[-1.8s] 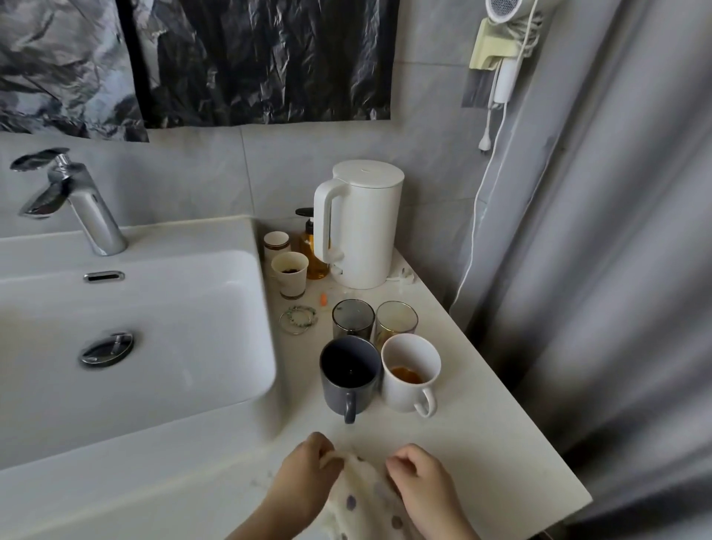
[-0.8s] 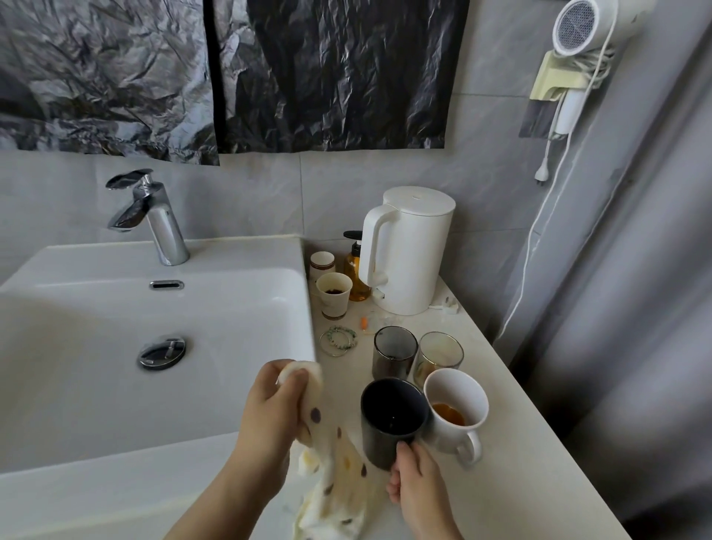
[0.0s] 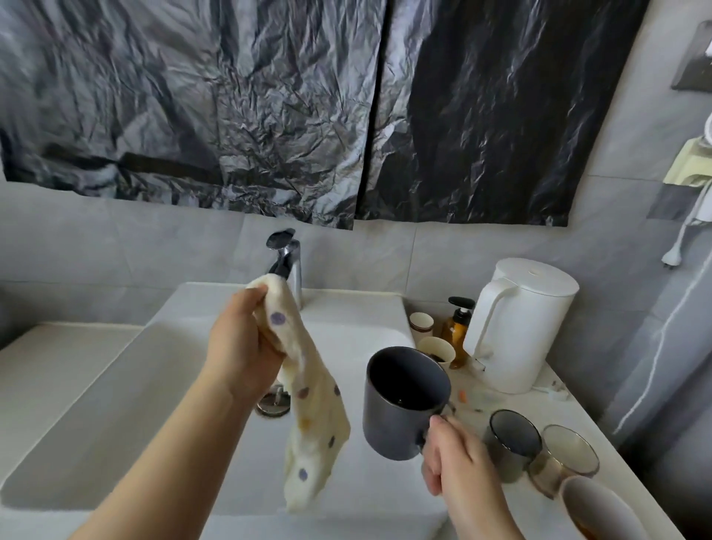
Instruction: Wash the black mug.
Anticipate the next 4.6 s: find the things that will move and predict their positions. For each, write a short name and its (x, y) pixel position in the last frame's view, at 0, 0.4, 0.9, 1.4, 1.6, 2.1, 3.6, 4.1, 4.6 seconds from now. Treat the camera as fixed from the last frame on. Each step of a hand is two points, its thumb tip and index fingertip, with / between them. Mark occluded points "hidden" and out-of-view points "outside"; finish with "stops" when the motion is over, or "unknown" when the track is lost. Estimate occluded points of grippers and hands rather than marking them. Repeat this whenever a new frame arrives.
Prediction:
black mug: (405, 403) (311, 368) (294, 361) (313, 362) (315, 358) stops
cream polka-dot cloth: (308, 395) (205, 361) (229, 378) (236, 407) (238, 366) (235, 394) stops
left hand: (264, 289)/(278, 288) (210, 300)/(216, 296) (239, 340)/(247, 337) (259, 388)/(270, 369) (237, 342)/(239, 355) (269, 257)/(268, 235) (281, 246)/(283, 238) (281, 240)/(287, 233) (278, 240)/(285, 229)
right hand: (431, 420)/(443, 454) (331, 377)/(332, 394) (312, 370)/(311, 381) (330, 372)/(330, 386) (330, 369)/(332, 382) stops

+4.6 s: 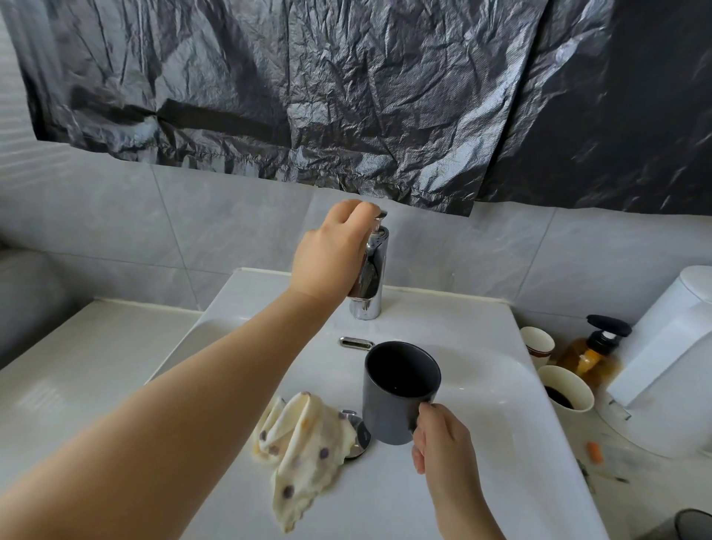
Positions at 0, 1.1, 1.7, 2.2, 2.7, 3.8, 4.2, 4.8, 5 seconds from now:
black mug: (399, 392) (373, 393) (338, 381) (319, 371) (340, 378) (348, 388) (352, 376) (361, 383) (362, 365)
cream polka-dot cloth: (301, 451) (301, 451) (301, 451) (301, 451) (397, 403) (363, 456) (372, 445) (366, 457) (368, 450)
left hand: (361, 230)/(374, 215) (349, 419)/(332, 357) (353, 410)/(332, 343) (337, 394)/(314, 332) (357, 406)/(336, 345) (367, 410)/(347, 345) (373, 371)/(341, 334) (375, 409)/(351, 330) (354, 353)/(364, 346)
right hand: (422, 408)/(431, 438) (399, 409)/(408, 439) (374, 379)/(374, 410) (310, 446)/(330, 407) (442, 383)/(435, 380) (391, 355)/(394, 357) (403, 348)/(403, 348) (390, 369)/(388, 360) (386, 368)/(387, 353)

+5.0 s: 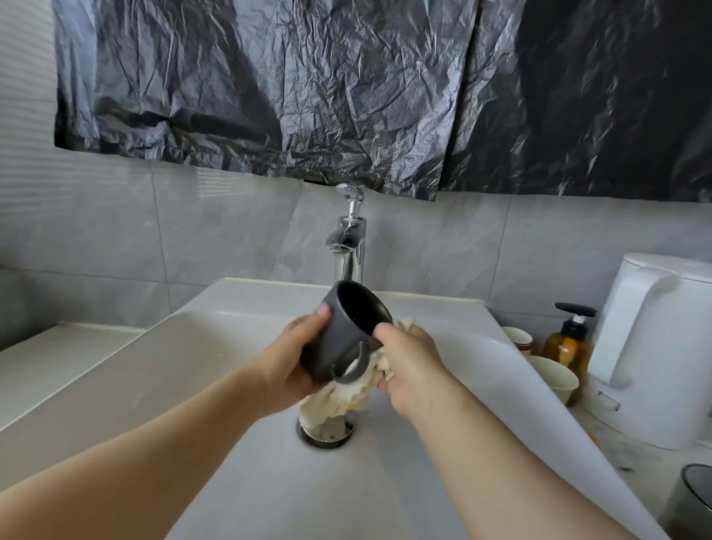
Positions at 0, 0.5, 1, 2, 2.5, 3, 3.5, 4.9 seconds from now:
black mug: (344, 332) (333, 329) (333, 337) (351, 338) (333, 322) (341, 327) (337, 329) (327, 361)
cream polka-dot cloth: (350, 390) (348, 392) (407, 369) (417, 362) (401, 366) (375, 388) (392, 386) (340, 321)
left hand: (336, 306)/(346, 324) (311, 296)/(335, 329) (318, 305)/(324, 342) (341, 292)/(330, 293) (303, 309)/(331, 336) (349, 321)/(337, 318) (329, 302)/(333, 339) (325, 300)/(323, 328)
right hand: (368, 335)/(368, 325) (377, 333)/(371, 335) (449, 312)/(441, 318) (427, 295)/(424, 305) (407, 307)/(411, 308) (369, 297)/(365, 316) (410, 306)/(418, 319) (351, 278)/(350, 307)

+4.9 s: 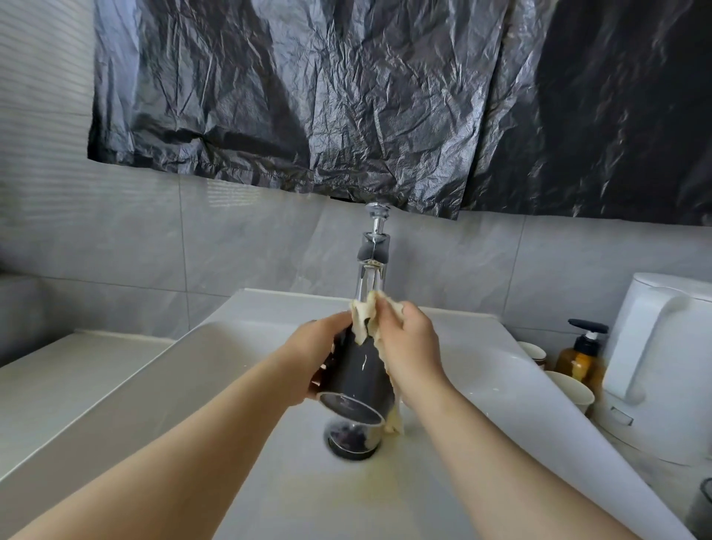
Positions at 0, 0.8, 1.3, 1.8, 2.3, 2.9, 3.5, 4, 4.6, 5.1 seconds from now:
black mug: (358, 373) (352, 349) (347, 332) (346, 332) (353, 330) (343, 323) (345, 325) (356, 321) (334, 322) (357, 329)
cream polka-dot cloth: (375, 334) (363, 339) (355, 339) (356, 348) (365, 344) (342, 363) (340, 367) (364, 347) (338, 370) (365, 353)
left hand: (356, 313)/(353, 341) (334, 305)/(342, 328) (329, 295)/(339, 319) (339, 297)/(352, 319) (339, 291)/(350, 313) (333, 294)/(343, 315) (336, 297)/(347, 325) (337, 288)/(348, 316) (328, 296)/(337, 330) (337, 297)/(347, 324)
right hand: (382, 293)/(382, 321) (358, 324)/(368, 305) (361, 303)/(347, 299) (348, 309)/(362, 272) (368, 296)/(370, 277) (346, 310)/(356, 276) (348, 311)/(364, 276) (394, 285)/(408, 276) (341, 305)/(338, 274) (392, 283)/(374, 304)

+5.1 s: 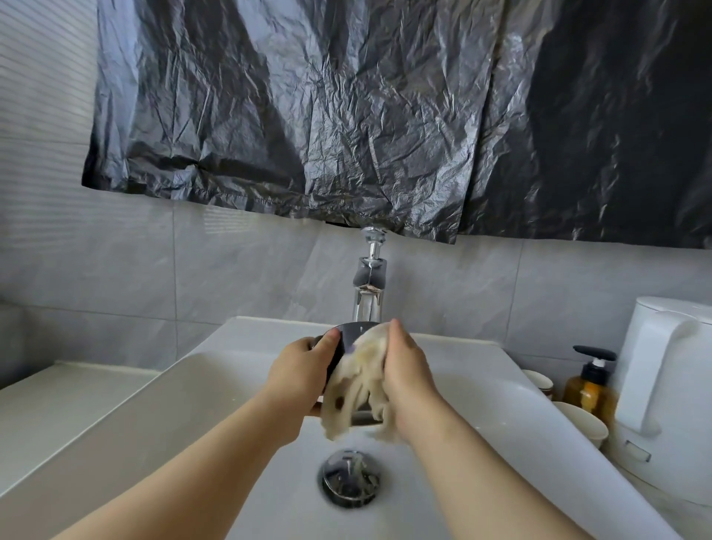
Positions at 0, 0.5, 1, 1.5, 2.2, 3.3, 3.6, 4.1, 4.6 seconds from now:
black mug: (353, 359) (355, 343) (356, 358) (351, 355) (351, 346) (321, 351) (340, 368) (340, 367) (335, 363)
cream polka-dot cloth: (362, 384) (363, 374) (374, 393) (360, 398) (366, 377) (330, 389) (364, 410) (362, 407) (369, 403)
left hand: (331, 324)/(342, 353) (320, 315)/(332, 331) (370, 331)/(326, 334) (357, 311)/(346, 351) (356, 312)/(361, 349) (316, 314)/(338, 349) (362, 337)/(374, 361) (346, 328)/(365, 363) (335, 315)/(358, 359)
right hand: (389, 309)/(371, 331) (387, 314)/(357, 336) (374, 330)/(356, 345) (364, 326)/(380, 312) (390, 326)/(374, 340) (358, 330)/(350, 309) (378, 327)/(372, 310) (377, 357)/(385, 332) (369, 335)/(371, 334)

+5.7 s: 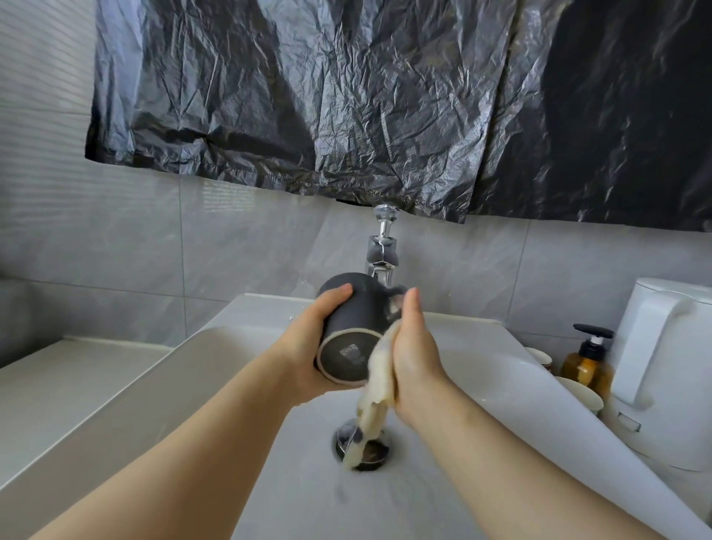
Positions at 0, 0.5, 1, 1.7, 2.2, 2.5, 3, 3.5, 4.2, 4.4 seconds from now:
black mug: (353, 328) (378, 357) (359, 345) (362, 345) (356, 333) (343, 335) (365, 349) (331, 343) (357, 352) (364, 352)
cream polka-dot cloth: (377, 390) (404, 399) (386, 403) (399, 402) (387, 376) (374, 371) (395, 398) (365, 377) (390, 402) (391, 399)
left hand: (365, 292)/(377, 322) (379, 316)/(399, 347) (345, 299)/(367, 331) (376, 317)/(363, 335) (365, 304)/(359, 321) (355, 301)/(356, 319) (377, 312)/(351, 322) (330, 298)/(341, 325) (344, 298)/(369, 341) (381, 321)/(365, 337)
right hand: (406, 288)/(365, 304) (432, 305)/(414, 328) (393, 315)/(370, 338) (393, 305)/(381, 314) (402, 284)/(387, 289) (382, 297)/(388, 284) (416, 303)/(401, 330) (369, 324)/(352, 311) (411, 291)/(394, 326) (403, 292)/(401, 321)

